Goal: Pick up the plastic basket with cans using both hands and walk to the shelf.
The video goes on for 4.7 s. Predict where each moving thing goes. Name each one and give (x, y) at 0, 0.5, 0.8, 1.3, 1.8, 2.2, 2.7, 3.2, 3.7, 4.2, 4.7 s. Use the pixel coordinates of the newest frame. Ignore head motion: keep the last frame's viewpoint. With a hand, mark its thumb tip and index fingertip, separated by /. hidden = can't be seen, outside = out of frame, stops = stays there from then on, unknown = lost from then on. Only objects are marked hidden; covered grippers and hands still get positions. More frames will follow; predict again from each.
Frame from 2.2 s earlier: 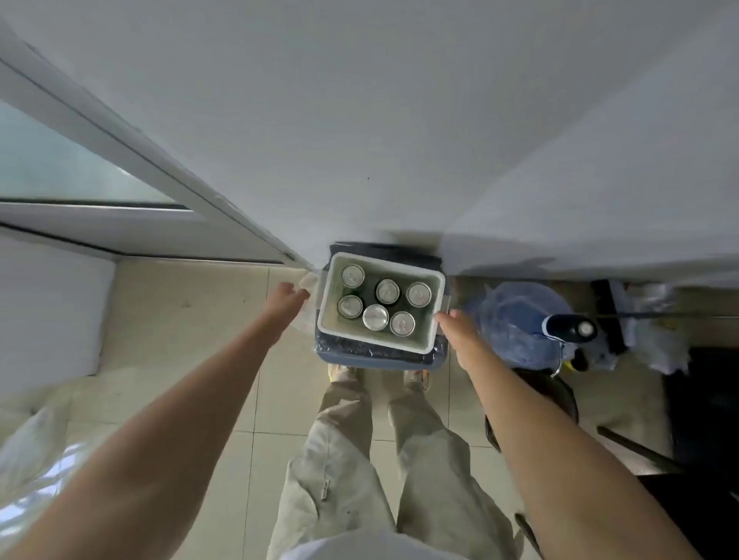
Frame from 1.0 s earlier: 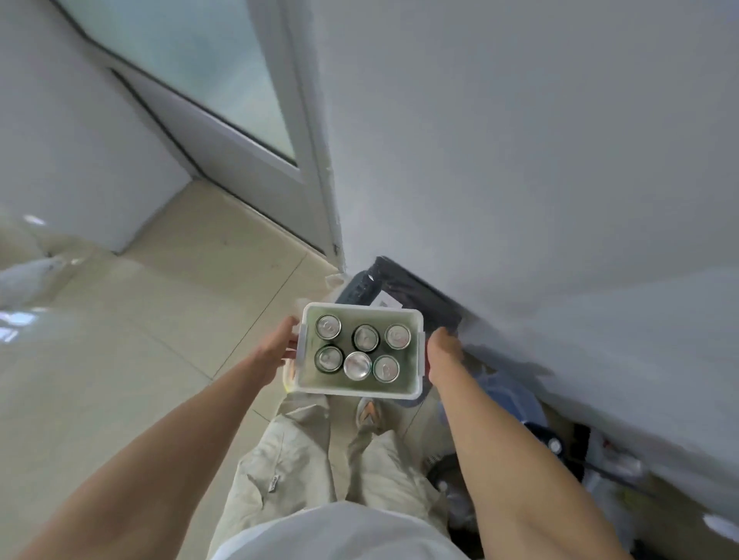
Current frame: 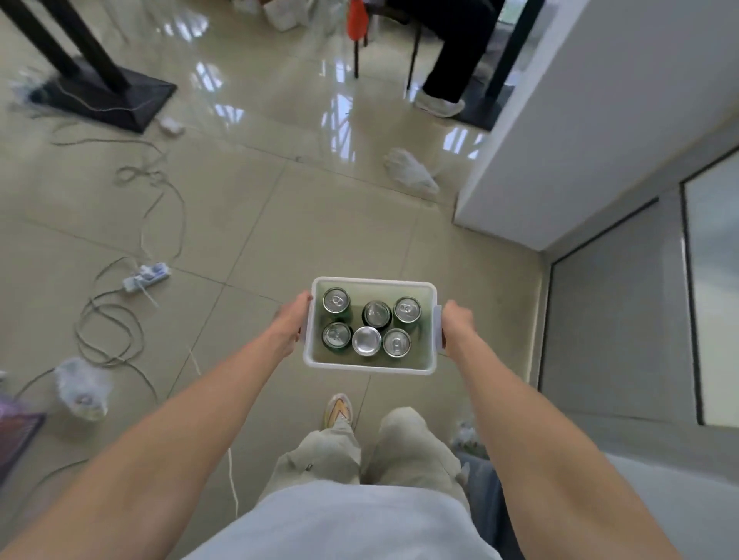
white plastic basket: (372, 326) (291, 241) (234, 191) (131, 126) (67, 85) (16, 60) outside outside outside outside outside
green soda can: (336, 303) (251, 236) (192, 194) (87, 131) (24, 93) outside outside outside outside outside outside
green soda can: (396, 344) (320, 249) (266, 195) (165, 128) (98, 86) (44, 60) outside outside outside outside outside
green soda can: (406, 311) (316, 217) (252, 164) (146, 96) (78, 59) (24, 37) outside outside outside outside outside
dark green soda can: (336, 336) (266, 266) (215, 221) (116, 157) (58, 114) (9, 87) outside outside outside outside outside
dark green soda can: (376, 314) (292, 233) (233, 185) (130, 119) (65, 81) (14, 58) outside outside outside outside outside
light green soda can: (366, 341) (294, 257) (241, 206) (141, 142) (79, 100) (27, 73) outside outside outside outside outside
left hand: (315, 296)/(315, 312) (223, 236)/(239, 248) (161, 192)/(179, 204) (57, 126)/(78, 141) outside/(13, 98) outside outside outside outside outside outside
right hand: (450, 307)/(441, 316) (345, 200)/(338, 215) (271, 143)/(274, 163) (161, 70)/(172, 97) (92, 35)/(106, 59) (45, 18)/(44, 27) outside outside outside outside outside

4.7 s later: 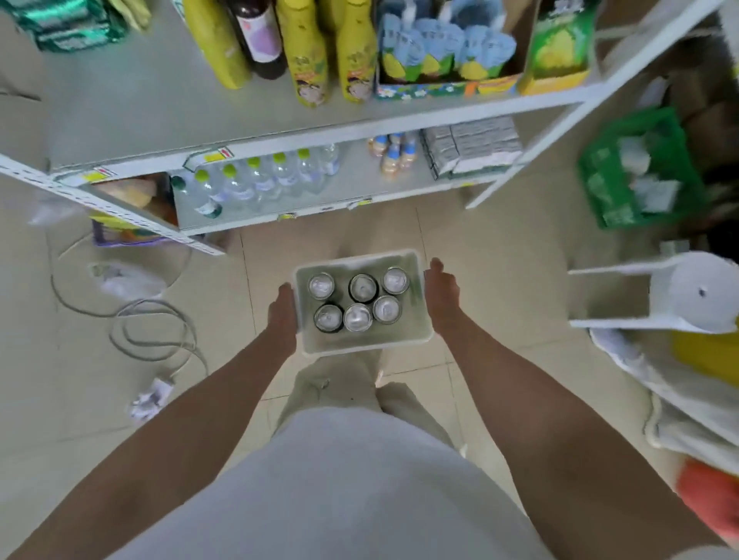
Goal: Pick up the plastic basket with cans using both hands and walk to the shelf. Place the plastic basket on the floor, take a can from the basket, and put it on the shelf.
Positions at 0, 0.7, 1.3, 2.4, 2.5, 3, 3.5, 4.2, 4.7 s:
white plastic basket: (363, 303) (337, 257) (275, 287) (299, 308) stops
green soda can: (322, 286) (298, 275) (256, 319) (293, 327) (293, 327) hidden hidden (294, 320) (241, 335)
green soda can: (386, 309) (359, 247) (286, 269) (304, 294) (304, 294) (303, 296) (301, 298) (299, 296) (267, 301)
green soda can: (395, 281) (344, 223) (264, 256) (291, 290) stops
dark green soda can: (328, 318) (328, 296) (284, 319) (312, 322) stops
dark green soda can: (363, 289) (329, 252) (265, 286) (296, 306) stops
light green soda can: (358, 319) (347, 273) (290, 293) (311, 308) stops
left hand: (294, 288)/(306, 296) (265, 302)/(304, 297) (246, 354)/(268, 345) (296, 338)/(305, 337) (297, 338)/(307, 337) (298, 321)/(292, 323) (296, 329)/(287, 328) (299, 330)/(293, 327) (253, 331)/(236, 343)
right hand: (436, 270)/(432, 277) (353, 178)/(362, 195) (250, 224)/(268, 233) (285, 283)/(295, 281) (288, 281)/(293, 275) (297, 299)/(287, 288) (301, 299)/(288, 285) (301, 298)/(291, 284) (271, 302)/(245, 288)

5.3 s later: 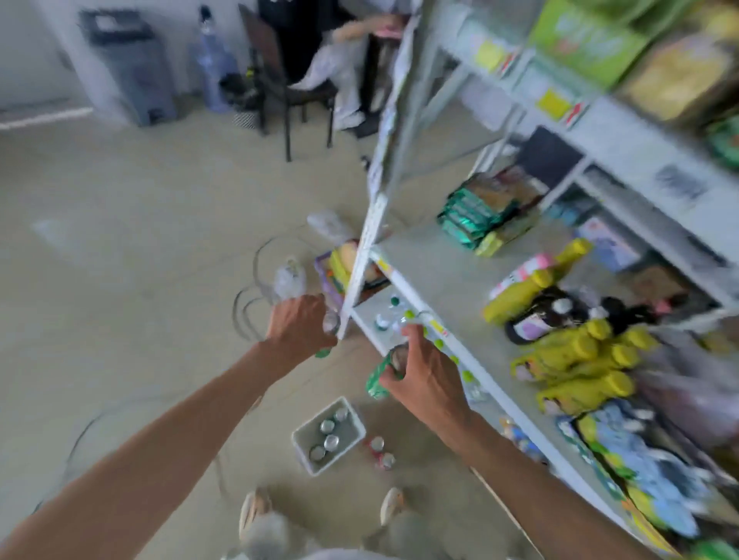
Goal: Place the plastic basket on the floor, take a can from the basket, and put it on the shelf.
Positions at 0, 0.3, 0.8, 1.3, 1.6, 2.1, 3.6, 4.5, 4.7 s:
green soda can: (327, 331) (381, 290) (430, 248) (451, 231) stops
green soda can: (387, 372) (426, 347) (473, 306) (486, 247) (481, 257) stops
green soda can: (341, 413) (341, 413) (341, 413) (341, 413) (341, 413) (341, 413) (338, 416) (341, 411) (350, 398)
dark green soda can: (316, 454) (316, 454) (316, 454) (316, 454) (316, 454) (316, 454) (319, 450) (334, 448) (370, 429)
left hand: (332, 335)/(319, 314) (391, 294)/(378, 266) (451, 244)/(441, 216) (460, 220)/(458, 199) (459, 224)/(459, 208) (466, 246)/(482, 227) (340, 411)/(351, 417) (343, 399)/(353, 405) (354, 388)/(368, 390)
right hand: (386, 371)/(403, 333) (421, 344)/(455, 312) (477, 286)/(513, 276) (493, 224)/(523, 218) (489, 236)/(511, 236) (482, 278)/(504, 271) (316, 446)/(326, 451) (335, 445)/(342, 453) (372, 423)/(380, 433)

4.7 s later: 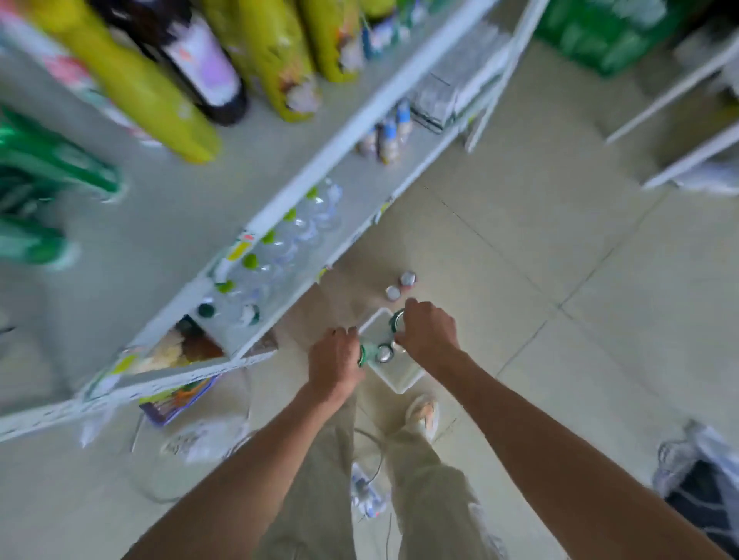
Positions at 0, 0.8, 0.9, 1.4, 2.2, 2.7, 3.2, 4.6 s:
green soda can: (363, 353) (231, 321) (209, 316) (70, 281) (70, 290) stops
dark green soda can: (398, 322) (93, 201) (87, 202) (116, 194) (123, 194) stops
dark green soda can: (383, 353) (383, 353) (383, 353) (383, 353) (383, 353) (386, 349) (389, 359) (124, 246)
light green soda can: (399, 343) (399, 343) (399, 343) (399, 343) (399, 343) (394, 338) (389, 333) (132, 172)
left hand: (356, 362)/(354, 339) (13, 332)/outside outside (4, 290)/outside (370, 351)/(358, 338) (384, 349)/(374, 337) (388, 373)/(377, 356) (119, 256)/(58, 261)
right hand: (400, 330)/(408, 316) (17, 208)/(9, 132) (10, 209)/(8, 136) (40, 199)/(56, 137) (413, 357)/(422, 334) (400, 354)/(392, 335) (390, 337)/(391, 322) (108, 181)/(90, 130)

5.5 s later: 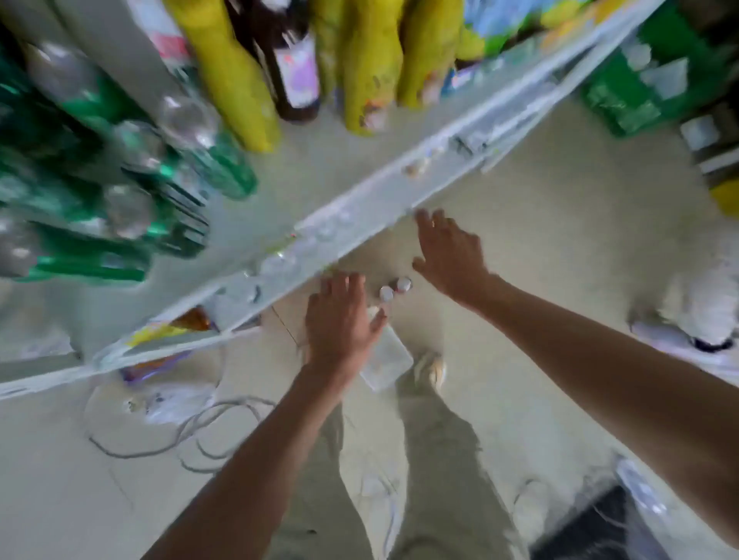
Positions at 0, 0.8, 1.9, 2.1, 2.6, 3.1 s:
red soda can: (386, 294) hidden (354, 316) (163, 297) outside (38, 148)
red soda can: (403, 285) (398, 282) (375, 175) (297, 155) (257, 136) (245, 135)
left hand: (382, 306)/(358, 279) (389, 301)/(386, 290) (377, 320)/(329, 305) (205, 287)/(127, 294) outside (54, 169)/outside
right hand: (418, 253)/(421, 210) (403, 290)/(398, 275) (379, 207)/(373, 129) (306, 192)/(282, 104) (252, 153)/(253, 75) (235, 149)/(241, 75)

